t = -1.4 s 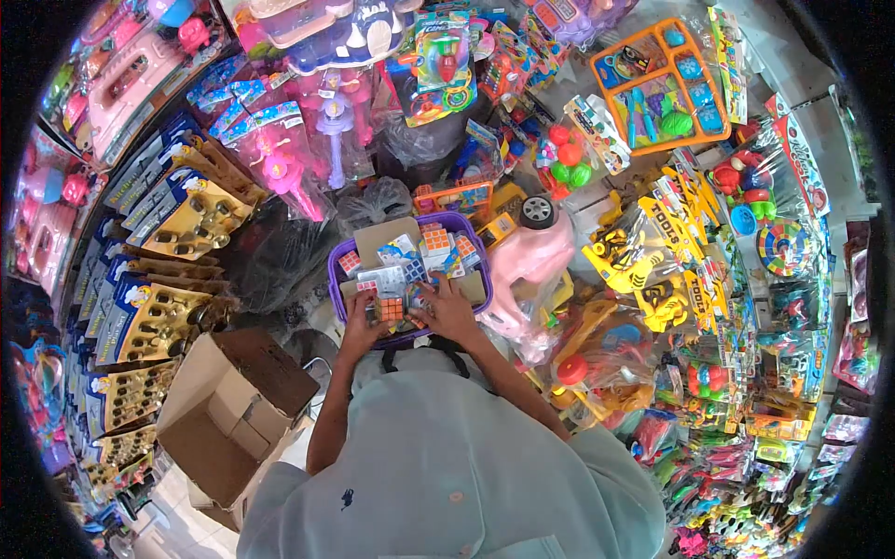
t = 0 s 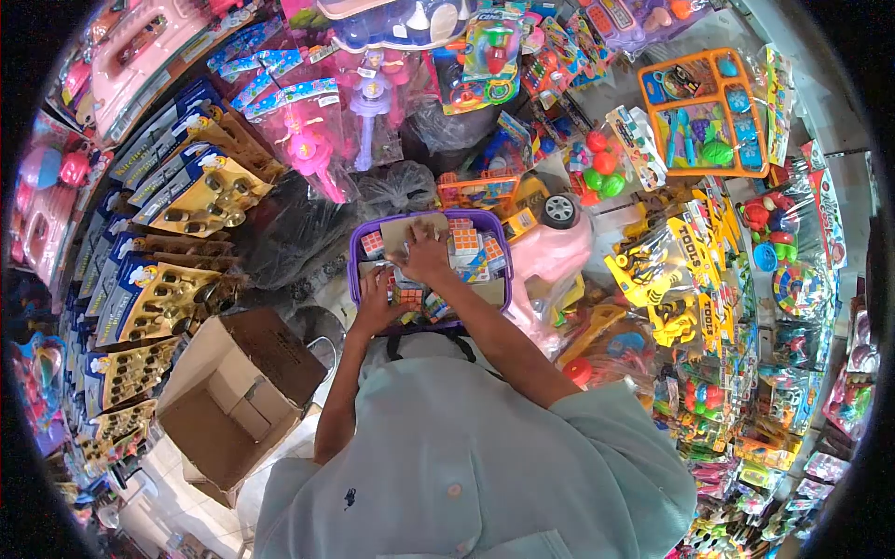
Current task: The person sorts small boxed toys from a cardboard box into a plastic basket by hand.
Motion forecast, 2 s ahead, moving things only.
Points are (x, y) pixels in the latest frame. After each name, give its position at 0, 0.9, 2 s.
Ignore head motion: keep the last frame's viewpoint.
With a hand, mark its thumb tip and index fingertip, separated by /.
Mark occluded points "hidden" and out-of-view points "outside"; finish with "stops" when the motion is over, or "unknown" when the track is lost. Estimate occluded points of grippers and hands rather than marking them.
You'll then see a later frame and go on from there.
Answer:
purple plastic basket of puzzle cubes: (429, 270) (430, 273) (510, 350)
left hand: (413, 308)/(393, 268) (362, 283)/(356, 283) (487, 358)/(478, 357)
right hand: (390, 257)/(410, 225) (515, 255)/(512, 262) (518, 372)/(507, 369)

